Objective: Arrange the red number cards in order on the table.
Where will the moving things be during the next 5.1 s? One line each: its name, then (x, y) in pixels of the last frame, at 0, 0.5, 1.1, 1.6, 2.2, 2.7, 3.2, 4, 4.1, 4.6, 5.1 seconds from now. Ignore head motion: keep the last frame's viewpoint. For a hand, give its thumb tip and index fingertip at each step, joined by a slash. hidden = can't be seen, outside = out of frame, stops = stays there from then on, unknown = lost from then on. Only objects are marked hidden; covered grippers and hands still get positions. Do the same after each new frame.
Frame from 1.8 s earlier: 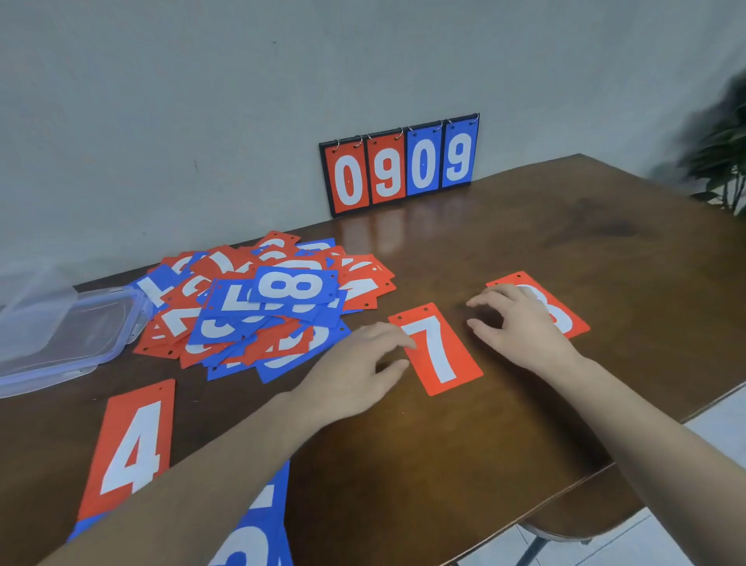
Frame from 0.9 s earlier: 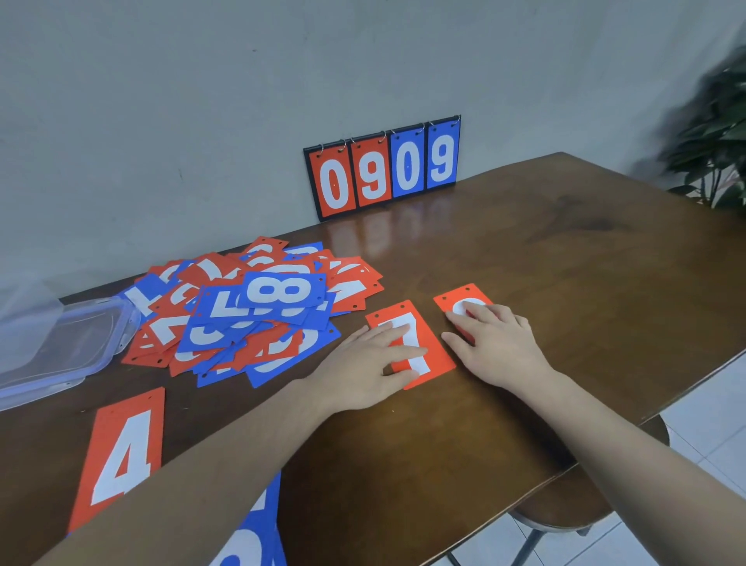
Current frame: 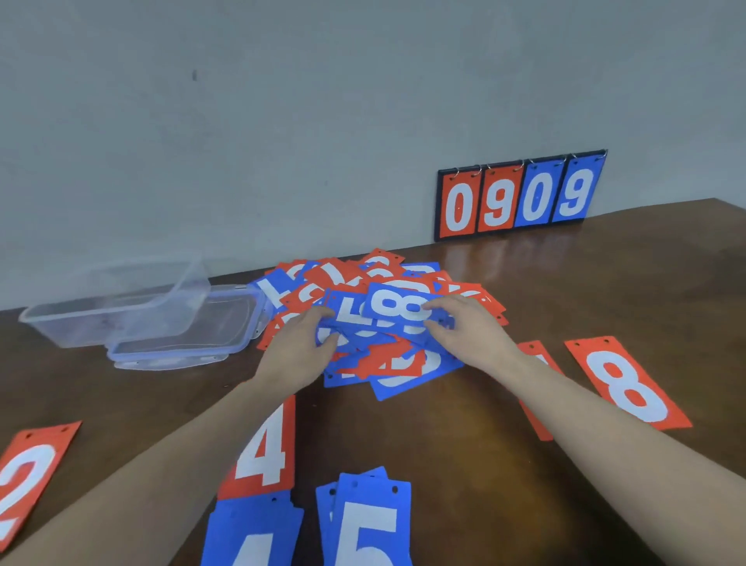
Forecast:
blue 5 card: (353, 313) (356, 310) (349, 304) (309, 292) (283, 413) (366, 532) (364, 537) stops
blue 8 card: (401, 305) (412, 302) (447, 281) (430, 297) (435, 390) (455, 409) (603, 404) (694, 489) (687, 489) (666, 463) (707, 449)
left hand: (335, 333)/(331, 312) (359, 319)/(339, 293) (328, 304)/(309, 281) (285, 302)/(290, 298) (247, 380)/(252, 380) (359, 478)/(367, 446) (410, 439)/(415, 418) (617, 416)/(633, 396) (628, 413)/(643, 386) (631, 389)/(635, 367) (425, 337)/(427, 319)
right hand: (428, 323)/(423, 310) (415, 317)/(426, 283) (450, 286)/(454, 290) (448, 316)/(450, 312) (441, 358)/(439, 367) (469, 371)/(471, 390) (602, 378)/(592, 382) (711, 467)/(706, 403) (718, 472)/(697, 420) (716, 478)/(666, 428) (514, 376)/(498, 354)

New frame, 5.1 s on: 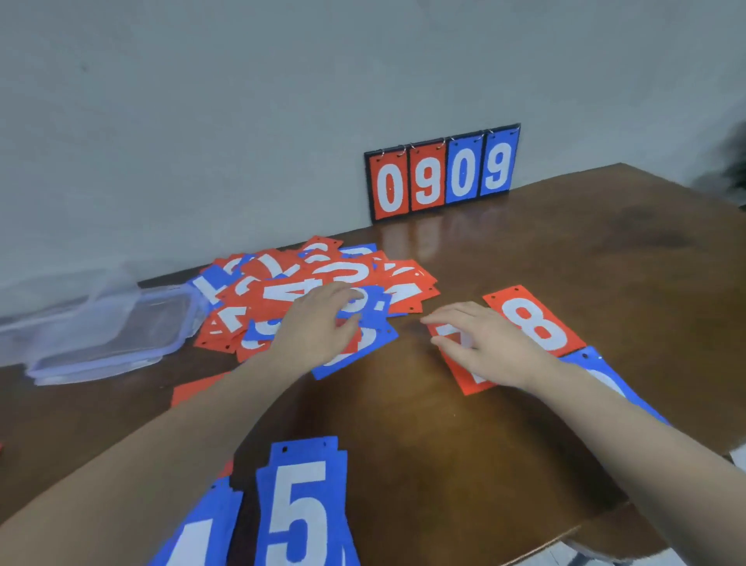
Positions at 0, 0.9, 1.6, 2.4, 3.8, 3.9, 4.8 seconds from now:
red 4 card: (290, 293) (290, 293) (275, 306) (237, 367) (196, 431) (193, 433) (199, 428)
blue 9 card: (359, 302) (359, 302) (382, 299) (372, 346) (387, 408) (410, 416) (465, 394)
left hand: (356, 315)/(358, 297) (303, 300)/(280, 277) (278, 321)/(273, 288) (219, 353)/(215, 317) (200, 402)/(196, 358) (216, 399)/(214, 360) (417, 365)/(433, 353)
right hand: (435, 340)/(422, 322) (350, 319)/(356, 305) (433, 289)/(412, 290) (405, 328)/(402, 318) (401, 360)/(395, 350) (409, 358)/(404, 352) (462, 432)/(475, 398)

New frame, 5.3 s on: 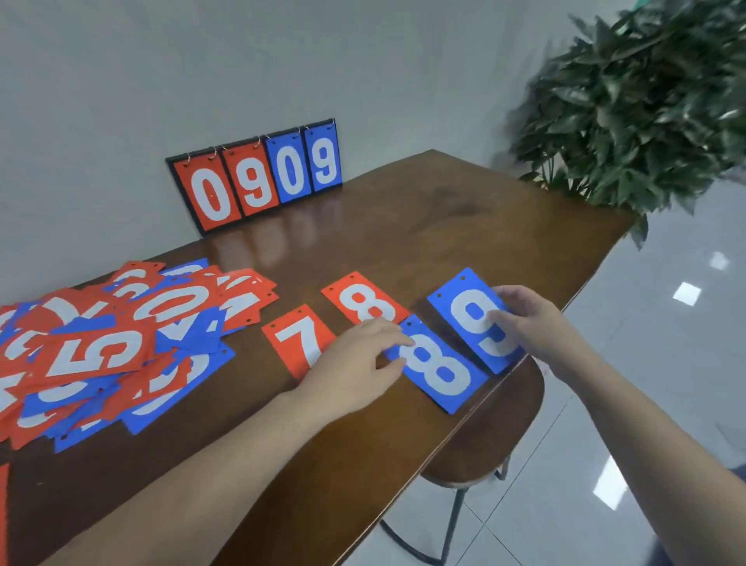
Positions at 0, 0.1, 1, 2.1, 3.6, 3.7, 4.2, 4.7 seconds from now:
red 5 card: (93, 354) (93, 354) (93, 354) (102, 354) outside outside outside outside
red 0 card: (170, 303) (170, 303) (170, 303) (162, 306) (209, 321) (210, 340) (87, 442) (89, 385)
left hand: (405, 357)/(414, 340) (426, 359)/(428, 334) (298, 346)/(300, 321) (104, 355)/(52, 336) outside outside outside outside
right hand: (488, 314)/(484, 298) (492, 314)/(490, 293) (385, 321)/(376, 312) (156, 311)/(175, 276) (203, 315)/(204, 305) (203, 330)/(204, 323) (91, 409)/(85, 397) (92, 354)/(96, 351)

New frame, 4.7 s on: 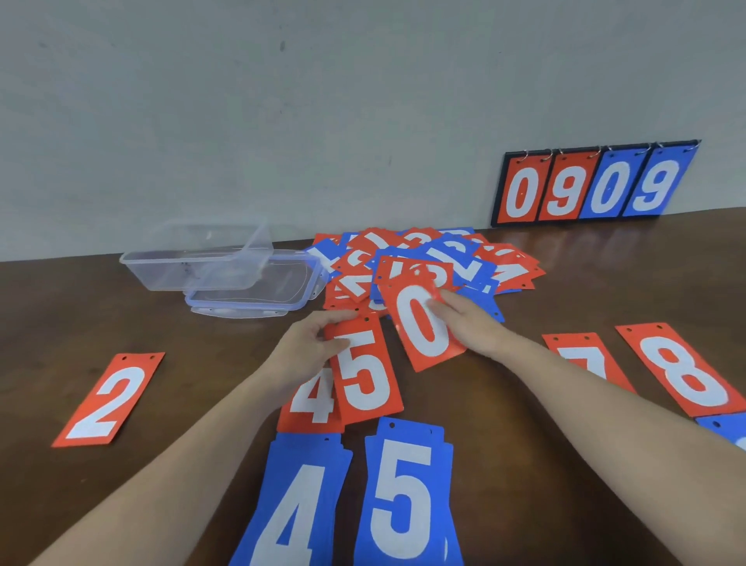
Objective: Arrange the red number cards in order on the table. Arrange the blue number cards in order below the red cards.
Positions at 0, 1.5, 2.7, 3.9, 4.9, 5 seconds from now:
red 5 card: (362, 368) (413, 371) stops
red 0 card: (423, 319) (98, 402) (115, 393) (54, 399) stops
red 2 card: (110, 399) (110, 399) (158, 390) (165, 393) stops
left hand: (349, 334)/(354, 312) (23, 409)/(14, 382) (82, 403)/(100, 374) (283, 320)/(291, 304) (415, 280)/(399, 248) (414, 278)/(400, 246)
right hand: (426, 296)/(418, 293) (151, 379)/(146, 378) (144, 418)/(133, 408) (378, 330)/(370, 317) (462, 284)/(473, 244) (467, 279)/(474, 235)

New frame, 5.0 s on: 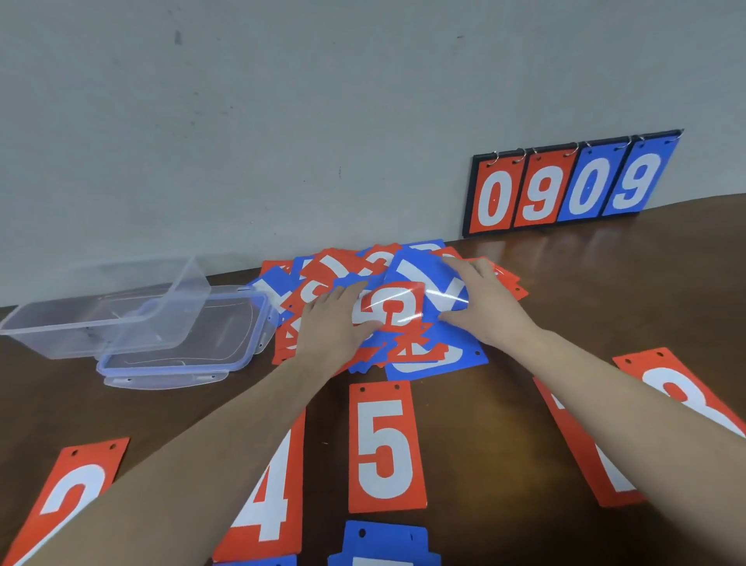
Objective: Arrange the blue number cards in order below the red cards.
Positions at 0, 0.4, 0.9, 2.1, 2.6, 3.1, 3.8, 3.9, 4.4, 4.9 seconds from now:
red 5 card: (387, 307) (349, 307) (256, 401) outside (249, 498) (380, 443) stops
blue 7 cards: (428, 282) (453, 289) (405, 376) (293, 449) (477, 441) (521, 457) (572, 448) (592, 456) (561, 447) (528, 466)
blue 7 card: hidden hidden hidden hidden hidden hidden (483, 434) (491, 432) (545, 463) hidden
left hand: (380, 316)/(361, 276) (345, 323)/(321, 289) (236, 407)/(205, 361) (14, 534)/(17, 495) (237, 446)/(238, 413) (366, 402)/(368, 363) (460, 400)/(454, 388) (469, 401)/(460, 383) (556, 463)/(559, 417) (536, 460)/(542, 434)
right hand: (441, 311)/(446, 257) (479, 288)/(472, 282) (431, 358)/(424, 363) (268, 424)/(279, 401) (472, 426)/(470, 404) (538, 438)/(530, 413) (609, 437)/(597, 401) (630, 443)/(620, 412) (612, 429)/(623, 387) (557, 453)/(569, 439)

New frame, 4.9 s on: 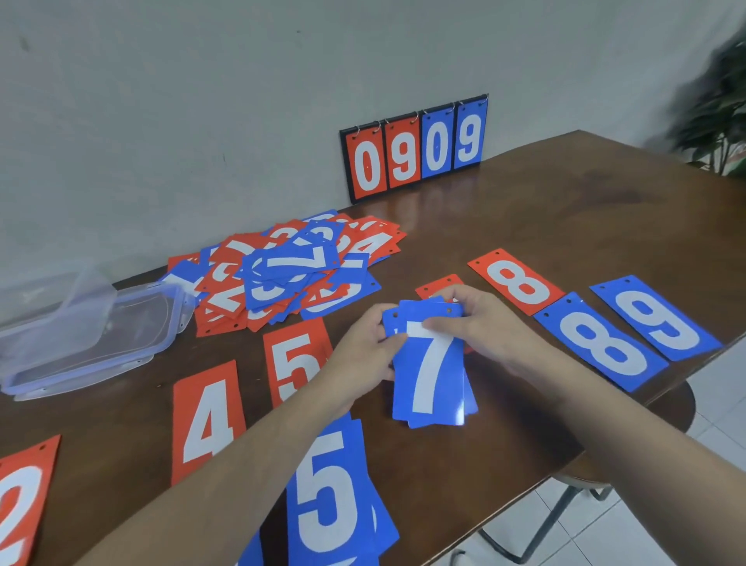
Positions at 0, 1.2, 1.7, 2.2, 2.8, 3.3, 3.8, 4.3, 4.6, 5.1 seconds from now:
blue 7 cards: (429, 362) (548, 402) (535, 385) stops
blue 7 card: (295, 260) (295, 260) (295, 260) (295, 260) (295, 260) (303, 259) (297, 262) (284, 259) (286, 279) (225, 355)
blue 1 card: hidden hidden hidden (351, 267) (351, 267) (351, 262) (350, 266) (368, 260) (395, 252) (360, 317)
left hand: (408, 327)/(410, 310) (497, 368)/(501, 343) (504, 362)/(506, 336) (407, 329)/(408, 306) (266, 321)/(266, 302) (304, 264)/(291, 241) (304, 269)/(284, 252) (280, 241)/(262, 237) (266, 265)/(257, 255) (207, 350)/(182, 327)
right hand: (422, 319)/(430, 309) (541, 389)/(529, 363) (532, 408)/(517, 373) (466, 344)/(453, 325) (366, 287)/(360, 275) (339, 281)/(347, 244) (345, 269)/(351, 252) (385, 245)/(380, 237) (419, 255)/(402, 238) (370, 332)/(361, 294)

